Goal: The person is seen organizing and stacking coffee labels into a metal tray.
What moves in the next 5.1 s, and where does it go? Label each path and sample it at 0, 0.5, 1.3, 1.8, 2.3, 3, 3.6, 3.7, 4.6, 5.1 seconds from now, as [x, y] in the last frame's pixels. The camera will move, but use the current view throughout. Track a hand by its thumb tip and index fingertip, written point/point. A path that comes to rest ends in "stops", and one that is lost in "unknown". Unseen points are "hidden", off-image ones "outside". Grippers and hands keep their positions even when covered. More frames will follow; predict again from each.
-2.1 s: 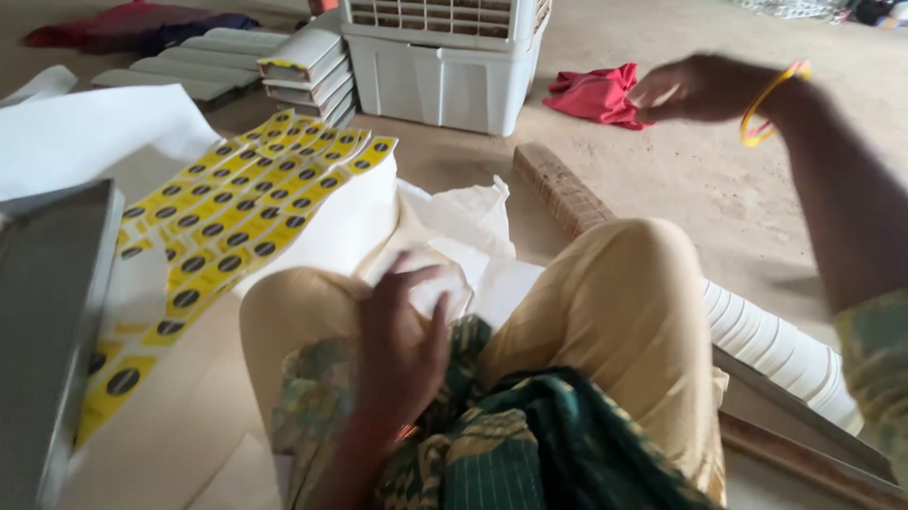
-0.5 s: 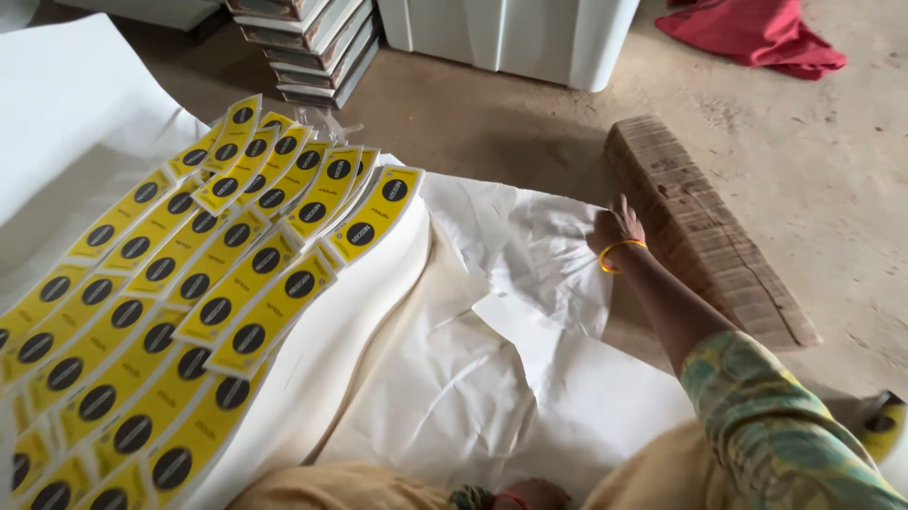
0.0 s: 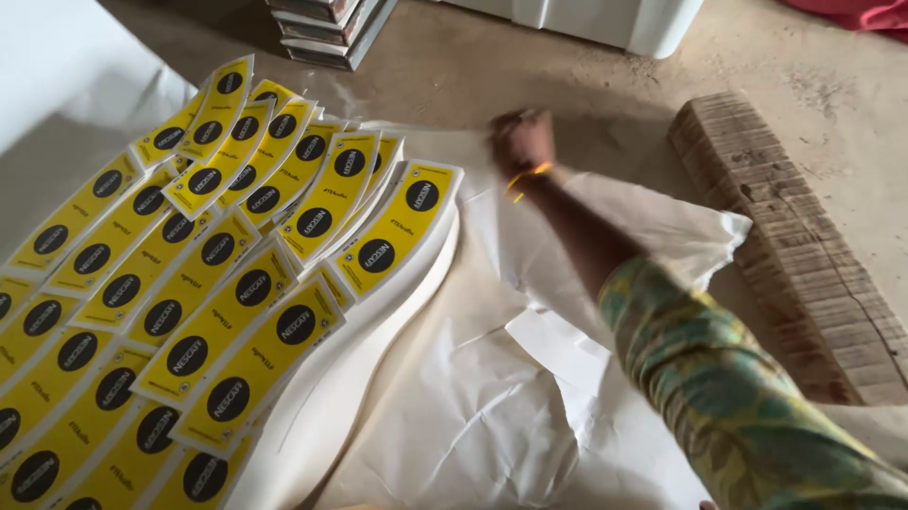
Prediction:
wooden block: [787, 248] [787, 248] [761, 254] [803, 244] stops
white plastic sheet: [596, 241] [555, 198] stops
right hand: [488, 143]/[499, 136] [558, 189]/[573, 135] [746, 273]/[813, 225] outside outside outside outside outside outside outside

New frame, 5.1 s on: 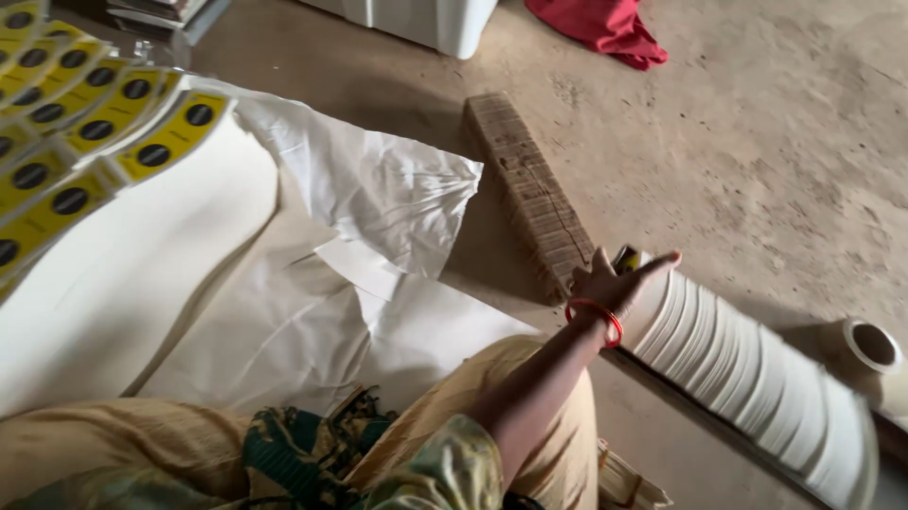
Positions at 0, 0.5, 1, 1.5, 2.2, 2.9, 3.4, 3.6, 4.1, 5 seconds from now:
metal tray holding labels: [816, 432] [537, 233] [453, 267] [461, 252] stops
stack of coffee labels: [749, 375] [458, 247] [403, 295] [411, 280] [408, 288] [400, 289] [398, 286] [388, 288] [394, 296] [365, 313]
left hand: [675, 259]/[590, 250] [313, 237]/[287, 232] [263, 302]/[235, 316] [250, 307]/[266, 312] [262, 305]/[265, 303] [269, 302]/[262, 301] [268, 299]/[258, 294] [277, 287]/[263, 275] [287, 282]/[272, 269] [430, 253]/[435, 248]
right hand: [692, 298]/[736, 296] [587, 257]/[631, 243] [561, 248]/[546, 260] [518, 262]/[531, 264] [460, 220]/[484, 224] [439, 226]/[468, 232] [430, 224]/[460, 227] [416, 238]/[449, 223] [409, 245]/[444, 225] [459, 241]/[459, 237]

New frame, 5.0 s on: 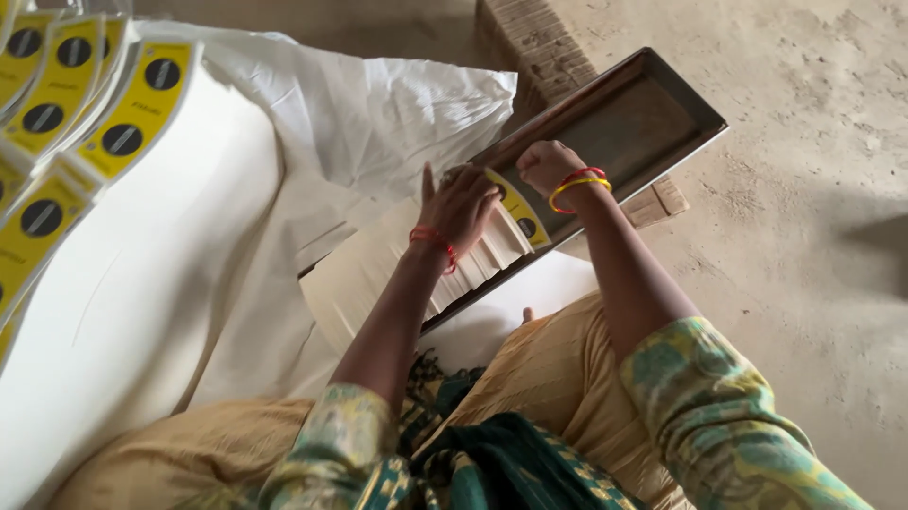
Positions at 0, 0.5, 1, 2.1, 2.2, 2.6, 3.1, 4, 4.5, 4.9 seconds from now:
left hand: [492, 201]/[496, 194] [504, 197]/[505, 184] [503, 198]/[501, 185] [505, 201]/[505, 188] [505, 200]/[505, 189] [505, 201]/[505, 186] [495, 192]/[499, 171] [491, 182]/[491, 174] [326, 197]/[313, 190] [402, 199]/[392, 203]
right hand: [519, 177]/[517, 171] [496, 190]/[511, 169] [509, 196]/[527, 189] [534, 204]/[543, 209] [532, 204]/[541, 209] [525, 199]/[539, 206] [529, 195]/[525, 194] [517, 177]/[507, 184] [509, 181]/[505, 188] [489, 188]/[494, 191]

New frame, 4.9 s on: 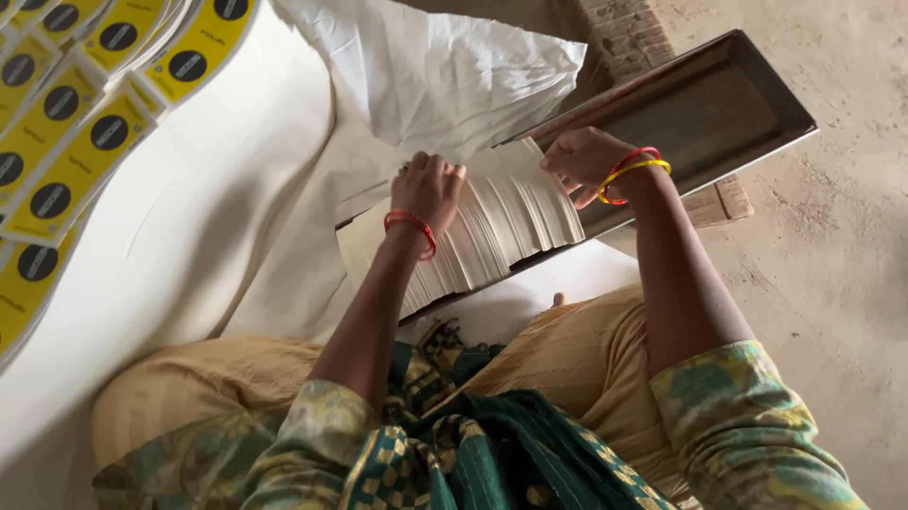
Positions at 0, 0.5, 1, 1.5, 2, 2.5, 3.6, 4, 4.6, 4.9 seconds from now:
left hand: [455, 168]/[444, 172] [383, 203]/[377, 203] [362, 223]/[362, 216] [370, 211]/[373, 210] [392, 193]/[405, 194] [402, 188]/[417, 180] [448, 164]/[469, 147] [471, 147]/[487, 136] [485, 142]/[503, 121] [496, 140]/[516, 122]

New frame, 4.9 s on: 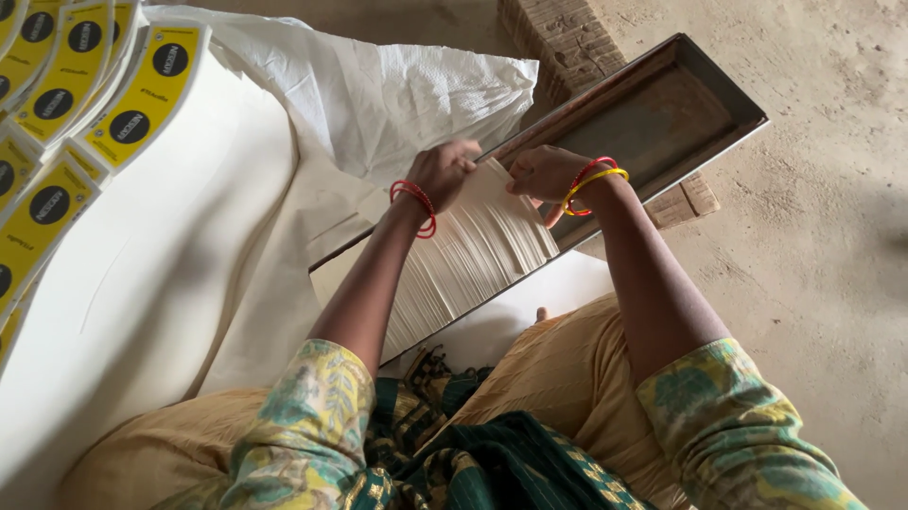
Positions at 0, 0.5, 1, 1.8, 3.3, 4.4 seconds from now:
stack of coffee labels: [438, 255] [436, 255] [431, 253] [422, 263] [408, 262] [407, 271]
left hand: [453, 162]/[472, 141] [463, 159]/[470, 132] [484, 162]/[486, 137] [485, 243]/[437, 192] [388, 281]/[315, 253] [510, 254]/[447, 199]
right hand: [507, 190]/[511, 189] [494, 211]/[503, 195] [494, 225]/[500, 208] [517, 251]/[499, 214] [495, 251]/[504, 218] [514, 254]/[497, 230]

